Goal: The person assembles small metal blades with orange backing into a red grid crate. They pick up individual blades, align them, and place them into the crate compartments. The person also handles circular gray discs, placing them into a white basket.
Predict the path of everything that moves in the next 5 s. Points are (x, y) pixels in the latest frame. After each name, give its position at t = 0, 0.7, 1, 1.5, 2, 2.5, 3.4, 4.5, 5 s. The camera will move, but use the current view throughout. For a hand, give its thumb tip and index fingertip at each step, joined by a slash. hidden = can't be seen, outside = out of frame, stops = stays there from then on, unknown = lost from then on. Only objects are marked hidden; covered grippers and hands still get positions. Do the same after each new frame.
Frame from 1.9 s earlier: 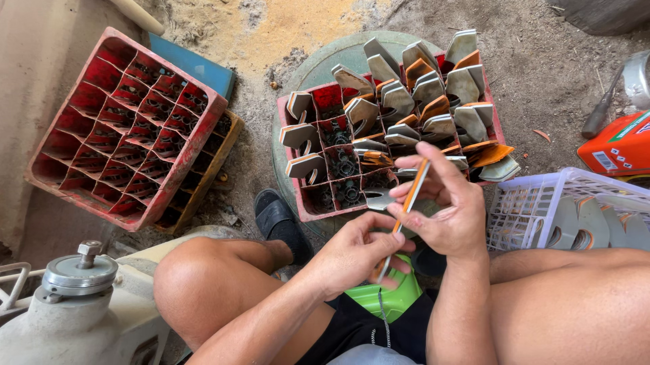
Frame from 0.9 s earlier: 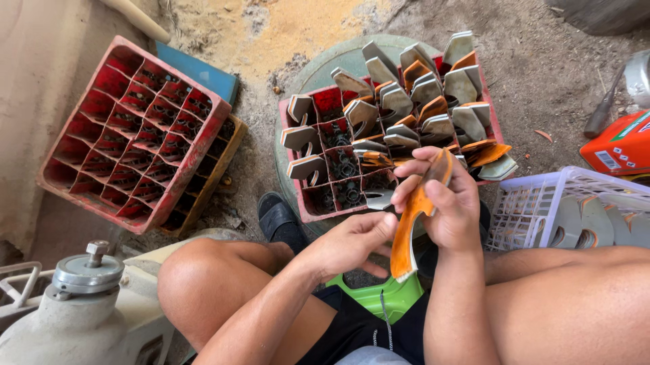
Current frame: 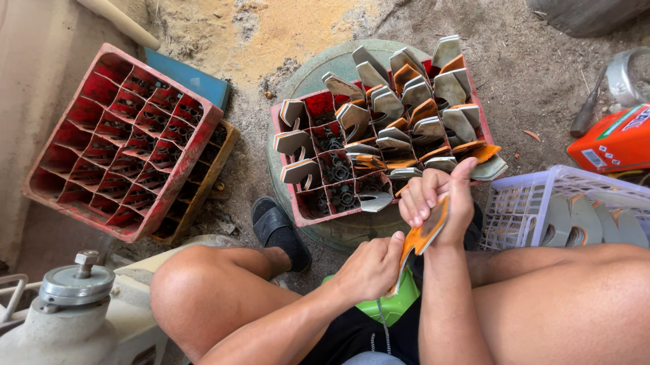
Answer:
gray and orange layered blade: (421, 235) (358, 197) (341, 195) (322, 188) (318, 180) (320, 177) (347, 183) (370, 203) (381, 213)
plain gray curved blade: (375, 201) hidden hidden hidden hidden hidden (417, 222) (395, 202) (392, 197)
left hand: (399, 233)/(397, 264) (345, 206)/(389, 221) (336, 202)/(380, 194) (320, 196)/(362, 180) (322, 192)/(336, 182) (324, 190)/(329, 186) (359, 215)/(346, 192) (365, 216)/(363, 199) (378, 225)/(378, 214)
right hand: (480, 164)/(440, 207) (389, 218)/(378, 212) (383, 202)/(377, 188) (362, 188)/(353, 185) (343, 208)/(343, 193) (366, 193)/(365, 181) (472, 165)/(419, 158) (414, 186)/(409, 160) (385, 208)/(387, 166)

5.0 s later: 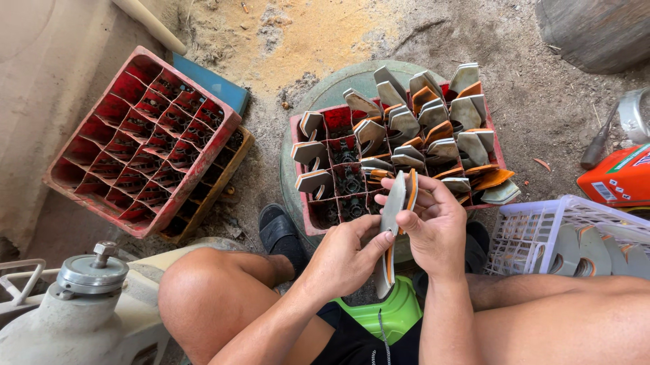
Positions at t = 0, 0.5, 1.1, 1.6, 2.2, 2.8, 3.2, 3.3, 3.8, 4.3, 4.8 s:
gray and orange layered blade: (394, 223) (390, 227) (396, 226) (403, 232) (400, 223) (406, 224) (406, 211) (408, 210) (404, 212) (400, 213) (401, 218)
left hand: (391, 235)/(390, 224) (390, 237)/(389, 231) (399, 245)/(399, 223) (396, 242)/(406, 239) (391, 238)/(400, 238) (395, 248)/(400, 246) (392, 245)/(385, 219) (391, 245)/(386, 216) (390, 245)/(384, 218) (393, 235)/(389, 213) (395, 235)/(390, 216)
right hand: (401, 217)/(403, 177) (399, 221)/(393, 182) (398, 203)/(402, 171) (395, 228)/(421, 162) (399, 225)/(424, 155) (402, 227)/(426, 166) (423, 213)/(416, 172) (425, 215)/(420, 173) (416, 220)/(412, 172) (411, 214)/(405, 173) (422, 219)/(412, 182)

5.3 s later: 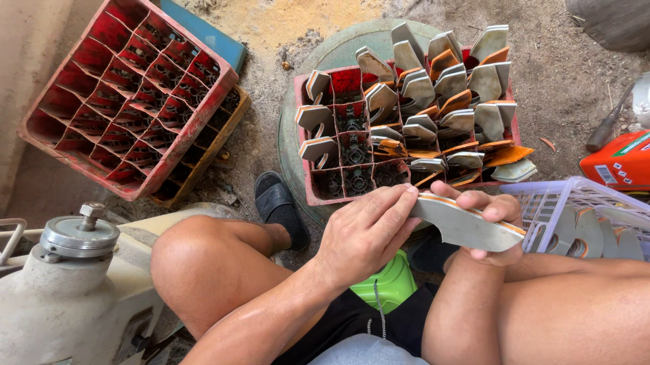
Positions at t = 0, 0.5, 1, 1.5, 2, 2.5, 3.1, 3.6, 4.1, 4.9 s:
gray and orange layered blade: (459, 222) (424, 188) (432, 200) (431, 191) (413, 208) (410, 197) (420, 229) (423, 215) (354, 101) (319, 155)
left hand: (418, 222)/(414, 188) (410, 208)/(399, 185) (410, 203)/(424, 225) (419, 198)/(427, 214) (399, 193)/(409, 217) (389, 187)/(403, 213) (402, 221)/(407, 254) (396, 208)/(401, 252) (258, 149)/(253, 144) (220, 159)/(229, 168)
right hand: (477, 250)/(488, 211) (449, 191)/(438, 145) (476, 201)/(446, 156) (476, 171)/(452, 153) (436, 163)/(426, 163) (418, 176)/(416, 154) (476, 158)/(437, 201) (521, 169)/(444, 196) (341, 127)/(367, 74) (303, 151)/(318, 120)

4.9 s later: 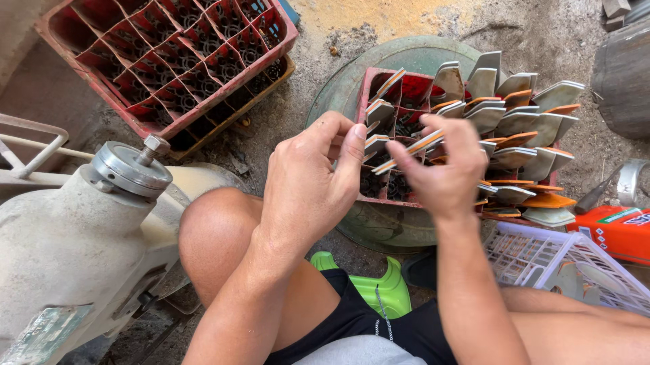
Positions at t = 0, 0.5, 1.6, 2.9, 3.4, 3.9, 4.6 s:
gray and orange layered blade: (411, 151) (397, 160) hidden (519, 185) (512, 190) outside (555, 322)
gray and orange layered blade: (375, 146) (375, 146) (381, 145) (475, 175) (469, 180) (594, 259) (532, 312)
left hand: (360, 129)/(356, 140) (367, 138)/(359, 147) (367, 138)/(359, 144) (497, 206)/(495, 204) (501, 203)/(497, 205) outside/(630, 276) (383, 186)/(369, 183)
right hand: (393, 142)/(428, 117) (368, 165)/(391, 139) (340, 170)/(344, 157) (532, 150)/(545, 102) (529, 163)/(537, 110) outside (551, 307)/(576, 315)

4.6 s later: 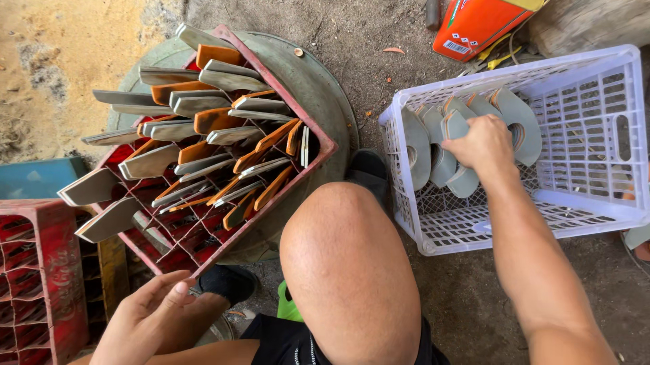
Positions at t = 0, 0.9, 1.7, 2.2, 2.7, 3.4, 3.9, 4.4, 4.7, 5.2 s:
gray and orange layered blade: (460, 152) (449, 136) (443, 129) (443, 130) (440, 129) (434, 130) (431, 138) stops
gray and orange layered blade: (454, 150) (442, 136) hidden hidden hidden hidden hidden hidden hidden hidden
gray and orange layered blade: (110, 220) (110, 220) (110, 220) (110, 220) (110, 220) (110, 220) (110, 220) (109, 223) (82, 238) (94, 197)
left hand: (180, 283)/(188, 276) (198, 273)/(202, 268) (195, 273)/(199, 268) (195, 274)/(197, 271) (192, 277)/(195, 273) (192, 280)/(193, 272) (189, 306)/(184, 290) (97, 243)/(73, 243) (56, 244)/(56, 253) outside
right hand: (445, 145)/(472, 123) (435, 133)/(464, 114) (440, 156)/(470, 125) (442, 148)/(461, 125) (436, 148)/(453, 119) (432, 148)/(457, 112) (438, 135)/(458, 110) (171, 176)/(158, 118) (139, 269)/(113, 231) (158, 211)/(123, 178)

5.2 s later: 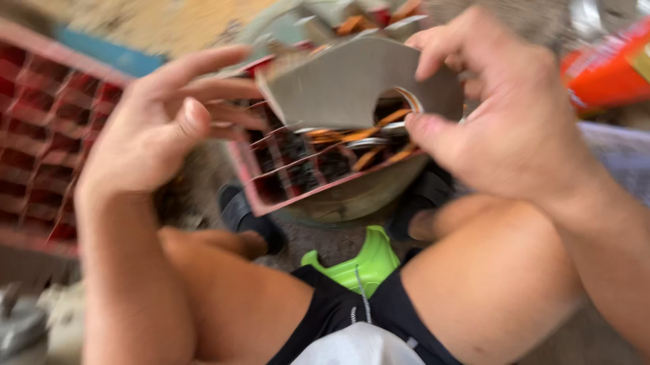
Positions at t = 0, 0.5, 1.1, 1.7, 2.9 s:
gray and orange layered blade: (355, 83) (621, 195) (586, 181) outside outside
gray and orange layered blade: (222, 75) (216, 72) outside (619, 144) (551, 190)
left hand: (199, 124)/(228, 67) (228, 88)/(214, 93) outside/(371, 3) (634, 129)/(612, 136) (484, 144)/(466, 151)
right hand: (409, 121)/(429, 78) (612, 213)/(636, 210) (549, 194)/(572, 193) (608, 172)/(638, 168) (544, 201)/(561, 195)

